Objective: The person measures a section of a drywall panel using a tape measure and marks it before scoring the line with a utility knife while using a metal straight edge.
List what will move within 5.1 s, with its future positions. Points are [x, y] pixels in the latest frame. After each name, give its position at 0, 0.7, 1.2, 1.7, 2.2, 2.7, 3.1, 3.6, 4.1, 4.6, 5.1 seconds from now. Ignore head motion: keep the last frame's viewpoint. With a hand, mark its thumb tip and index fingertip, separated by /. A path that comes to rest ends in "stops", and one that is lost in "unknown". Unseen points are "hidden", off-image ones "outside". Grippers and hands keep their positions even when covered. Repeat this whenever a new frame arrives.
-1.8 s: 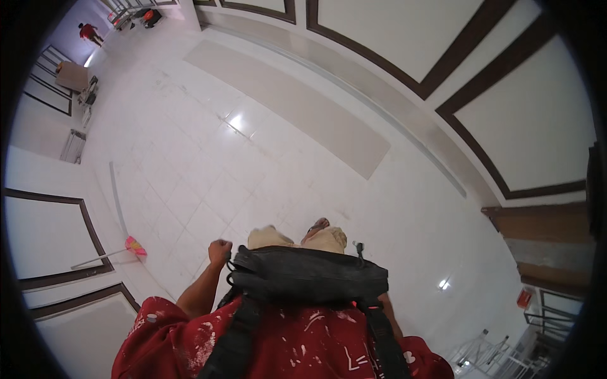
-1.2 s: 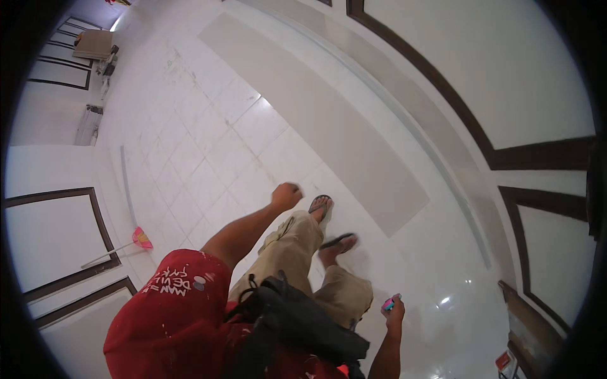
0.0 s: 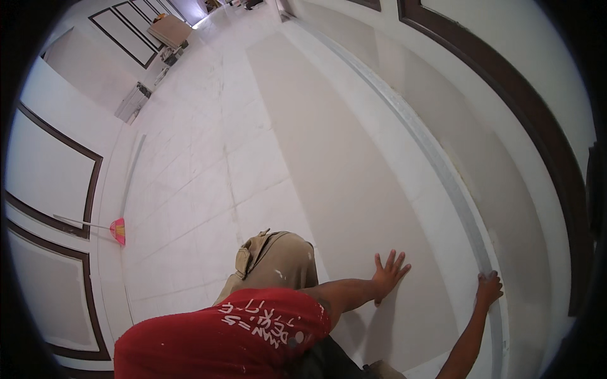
teal and pink tape measure: hidden hidden hidden outside outside [415, 335] [397, 231] [387, 231] [386, 236] [425, 303] [426, 337]
long metal straight edge: [444, 172] [429, 183] [434, 199] [447, 199] [442, 188] stops
left hand: [376, 306]/[409, 264] [371, 306]/[406, 263] [382, 300]/[413, 256] [373, 291]/[405, 249] [391, 280]/[409, 253] [415, 344]/[420, 335] [413, 233]/[408, 230] [401, 226]/[398, 225] [401, 230]/[399, 228] [430, 304]/[434, 292] [429, 330]/[422, 330]
right hand: [483, 276]/[495, 272] [462, 291]/[477, 277] [469, 320]/[482, 309] [487, 325]/[494, 322] [391, 374]/outside outside [241, 340]/[244, 335] [248, 351]/[248, 346] outside outside [422, 331]/[433, 334]

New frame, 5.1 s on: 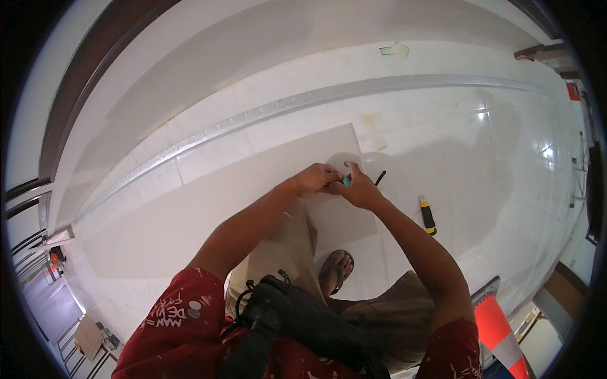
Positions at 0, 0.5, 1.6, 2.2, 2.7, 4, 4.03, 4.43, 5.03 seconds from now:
teal and pink tape measure: [346, 179] [374, 249] [368, 260] [364, 258] [364, 254] [375, 265] [375, 265] [375, 262] [361, 257]
left hand: [340, 172]/[342, 178] [323, 132]/[322, 129] [316, 147]/[306, 133] [317, 147]/[304, 131] [321, 144]/[310, 129] [316, 154]/[308, 134] stops
right hand: [336, 185]/[351, 164] [370, 246]/[367, 250] [367, 246]/[363, 253] [365, 244]/[359, 251] [363, 244]/[358, 248] [379, 248]/[374, 253] [379, 248]/[374, 253] [379, 248]/[373, 252] [359, 250]/[355, 255]

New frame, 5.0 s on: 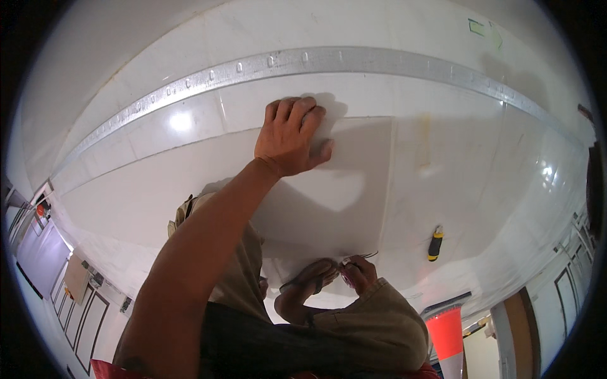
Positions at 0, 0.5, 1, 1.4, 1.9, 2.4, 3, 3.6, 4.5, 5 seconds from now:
teal and pink tape measure: [349, 276] [322, 187] [326, 205] [335, 278] [335, 277] [340, 275] [342, 283] [342, 278] [333, 272] [328, 264]
left hand: [325, 142]/[321, 111] [325, 146]/[321, 118] [322, 137]/[317, 127] [325, 138]/[319, 114] [334, 121]/[331, 99] [334, 120]/[338, 103] [336, 119]/[332, 103] [332, 149]/[332, 103] [335, 175]/[336, 110] [334, 174]/[338, 110]
right hand: [349, 263]/[343, 265] [327, 155]/[322, 165] [324, 193]/[325, 197] [338, 261]/[333, 266] [336, 253]/[333, 256] [339, 253]/[334, 257] [338, 259]/[334, 268] [341, 259]/[342, 259] [319, 268]/[340, 255] [428, 245]/[445, 239]

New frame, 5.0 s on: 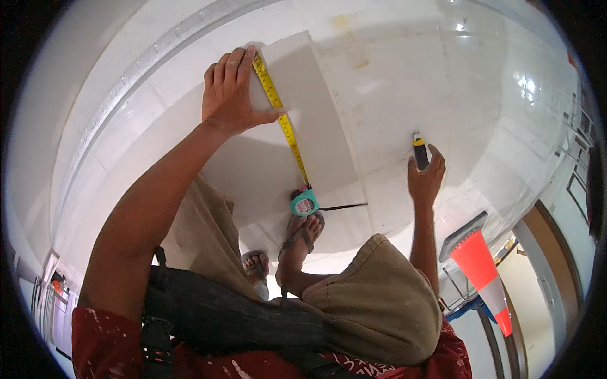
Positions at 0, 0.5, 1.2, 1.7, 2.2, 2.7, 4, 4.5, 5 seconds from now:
teal and pink tape measure: [303, 203] [299, 204] [298, 204] [297, 204] [297, 203] [297, 203] [293, 197] stops
yellow and black utility knife: [420, 153] [364, 142] [334, 139] [329, 105] [298, 107] [298, 105] [295, 107] [293, 105] [288, 104]
right hand: [413, 160]/[429, 148] [385, 144]/[367, 137] [354, 152]/[338, 141] [334, 114]/[332, 97] [300, 115]/[294, 93] [299, 111]/[298, 92] [298, 113]/[297, 92] [296, 112]/[296, 92] [290, 108]/[298, 91]

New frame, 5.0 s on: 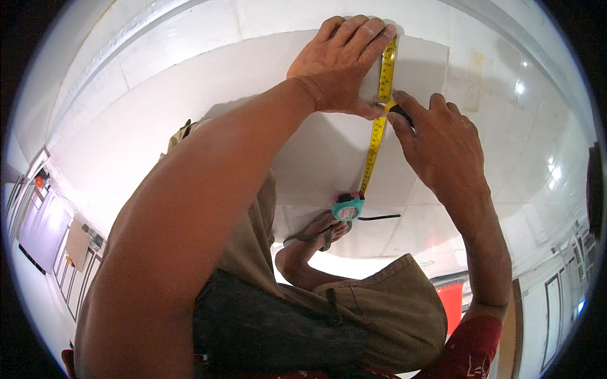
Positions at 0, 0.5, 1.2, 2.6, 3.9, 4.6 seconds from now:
yellow and black utility knife: [399, 113] [418, 112] [390, 125] [405, 114] [407, 114] [416, 113]
left hand: [373, 111]/[392, 30] [374, 114]/[391, 33] [368, 68]/[386, 27] [367, 72]/[381, 45] [370, 71]/[384, 46] [374, 74]/[386, 48]
right hand: [398, 118]/[409, 102] [418, 118]/[428, 105] [379, 133]/[387, 131] [398, 123]/[413, 108] [413, 121]/[414, 104] [421, 121]/[423, 104]

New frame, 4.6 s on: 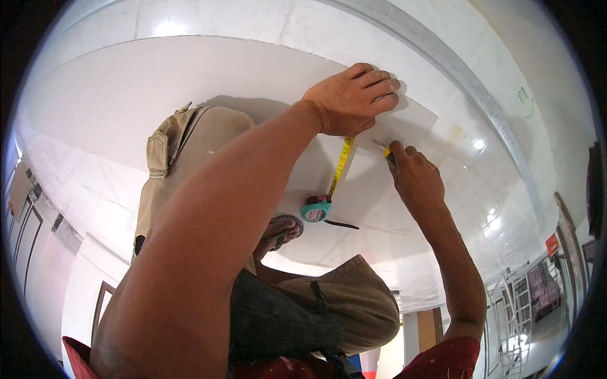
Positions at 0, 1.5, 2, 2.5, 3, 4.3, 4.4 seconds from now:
teal and pink tape measure: [316, 209] [318, 210] [319, 212] [322, 213] [324, 213] [310, 210] [274, 242]
yellow and black utility knife: [390, 154] [393, 145] [395, 145] [397, 148] [400, 152] [340, 198] [307, 236]
left hand: [370, 115]/[390, 100] [377, 102]/[397, 89] [384, 112]/[402, 92] [391, 110]/[405, 95] [391, 113]/[407, 95] [288, 174]/[288, 142] [244, 226]/[245, 198]
right hand: [393, 162]/[398, 149] [391, 148]/[396, 140] [394, 147]/[399, 141] [399, 150]/[402, 144] [400, 154]/[406, 148] [320, 203]/[326, 201] [294, 228]/[299, 224]

